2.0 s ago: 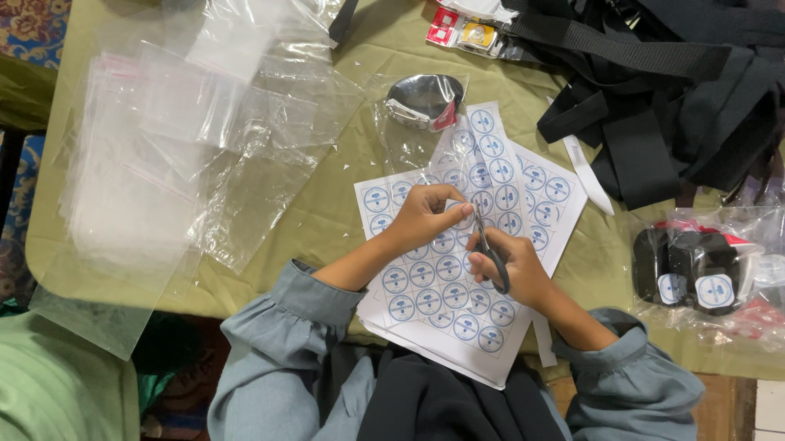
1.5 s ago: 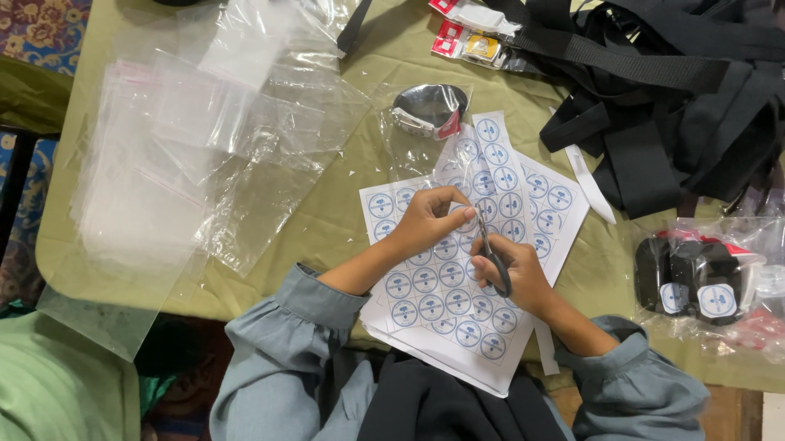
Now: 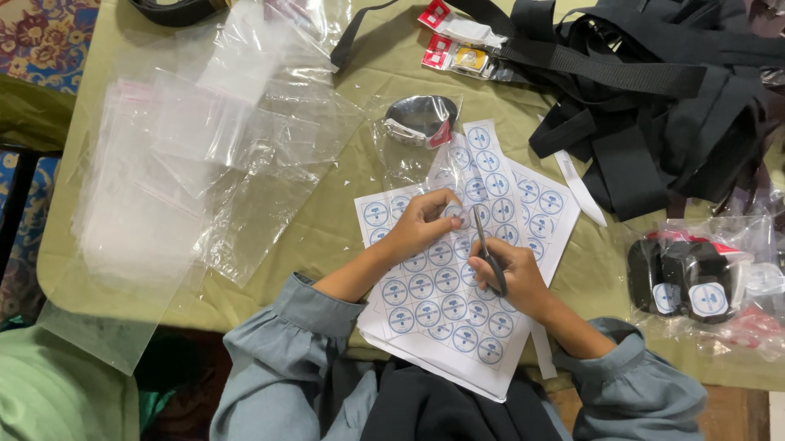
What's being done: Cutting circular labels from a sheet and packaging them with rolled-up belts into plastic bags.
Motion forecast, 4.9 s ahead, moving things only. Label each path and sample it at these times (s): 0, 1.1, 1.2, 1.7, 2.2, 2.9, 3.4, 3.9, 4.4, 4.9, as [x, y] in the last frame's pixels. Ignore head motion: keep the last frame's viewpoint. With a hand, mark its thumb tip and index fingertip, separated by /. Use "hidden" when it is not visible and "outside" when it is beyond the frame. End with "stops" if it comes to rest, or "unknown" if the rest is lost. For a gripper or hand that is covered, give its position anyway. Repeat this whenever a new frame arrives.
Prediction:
black-handled scissors: [486, 252] [479, 263] [479, 263] [477, 262] [476, 261] [479, 258] [481, 255] [519, 243] [524, 247] [480, 260]
cut-out round blue and white label: [454, 213] [464, 238] [462, 235] [459, 226] [459, 224] [459, 222] [452, 212] [474, 249] [475, 250] [460, 219]
left hand: [465, 218]/[463, 215] [478, 244]/[457, 259] [478, 240]/[461, 262] [473, 232]/[461, 256] [465, 228]/[453, 254] [464, 224]/[462, 251] [460, 216]/[456, 242] [488, 255]/[473, 253] [480, 249]/[481, 245] [459, 217]/[453, 242]
right hand: [470, 261]/[471, 261] [461, 271]/[458, 265] [462, 272]/[458, 265] [463, 269]/[456, 262] [464, 268]/[457, 261] [464, 263]/[459, 258] [466, 262]/[465, 259] [488, 247]/[505, 229] [490, 250]/[512, 227] [481, 261]/[454, 252]

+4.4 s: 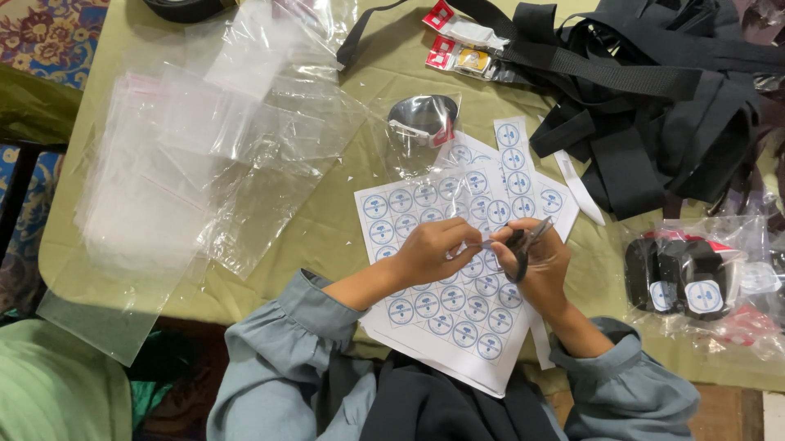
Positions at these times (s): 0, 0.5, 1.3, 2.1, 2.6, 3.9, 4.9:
black-handled scissors: [524, 243] [481, 255] stops
cut-out round blue and white label: [476, 245] [462, 215] [465, 220] [463, 217] [458, 211] [461, 224] [458, 213]
left hand: [481, 244]/[482, 240] [461, 213]/[454, 238] [465, 220]/[462, 240] [461, 214]/[460, 234] [458, 208]/[451, 236] [471, 227]/[460, 243] [462, 218]/[456, 232]
right hand: [490, 246]/[512, 223] [482, 256]/[455, 247] [470, 257]/[465, 251] [470, 255]/[466, 252] [470, 256]/[467, 254] stops

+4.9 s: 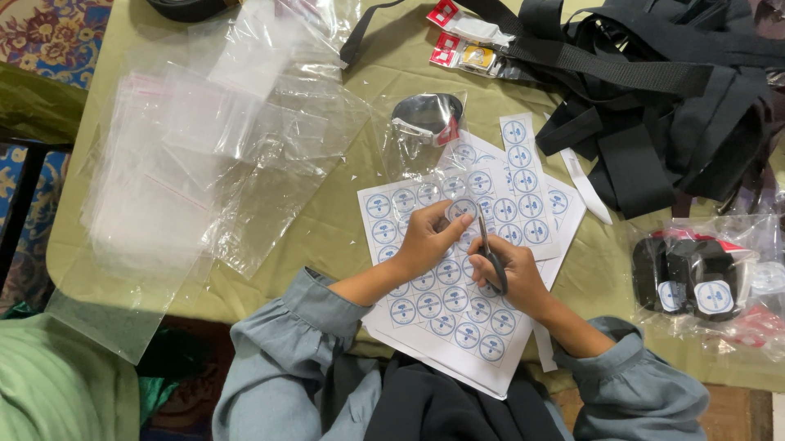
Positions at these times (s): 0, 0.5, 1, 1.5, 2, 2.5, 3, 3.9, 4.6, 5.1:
black-handled scissors: [487, 250] [493, 246] [559, 177] [544, 194] stops
cut-out round blue and white label: [462, 212] [458, 211] [461, 207] [470, 214] [486, 228] [531, 239] [470, 246] [444, 228] [455, 223] [442, 226]
clear plastic bag with rolled black belt: [426, 130] [426, 130] [426, 130] [426, 130] [426, 130] [426, 130] [425, 136] [454, 224] [462, 209] [461, 207]
left hand: [466, 217]/[460, 231] [465, 213]/[462, 227] [452, 208]/[461, 228] [462, 213]/[459, 238] [480, 231]/[467, 248] [456, 245]/[469, 230] [455, 249]/[453, 249] [575, 345]/[554, 358] [421, 210]/[419, 211] [426, 217]/[426, 216]
right hand: [470, 259]/[469, 256] [475, 256]/[475, 252] [546, 217]/[573, 185] [525, 213]/[539, 195] [500, 248]/[493, 236] [534, 246]/[543, 244] [465, 271]/[458, 264] [453, 240]/[449, 228] [466, 214]/[468, 208] [456, 232]/[459, 226]

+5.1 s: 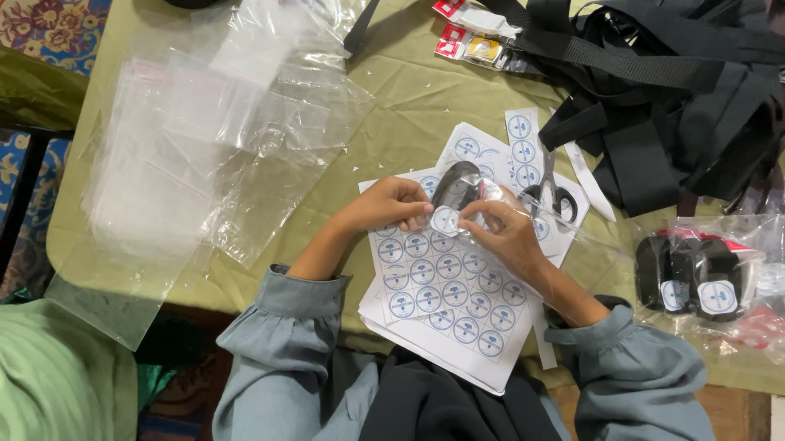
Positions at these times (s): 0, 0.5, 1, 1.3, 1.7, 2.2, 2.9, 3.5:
cut-out round blue and white label: [446, 220] [445, 217] [434, 222] [451, 257] [450, 255] [477, 247] hidden hidden
clear plastic bag with rolled black belt: [466, 202] [465, 198] [463, 202] [451, 226] [453, 223] [461, 223] [482, 160] [478, 169]
left hand: [431, 211]/[430, 211] [431, 205]/[429, 209] [421, 212]/[416, 220] [435, 274]/[413, 293] [437, 175]/[429, 160] [438, 177]/[438, 174] [432, 138]/[435, 121] [432, 149]/[436, 136]
right hand: [461, 227]/[464, 221] [462, 219]/[462, 211] [541, 232]/[507, 224] [620, 241]/[609, 252] [517, 236]/[504, 224] [525, 200]/[518, 192] [559, 155]/[580, 142] [555, 161]/[556, 147]

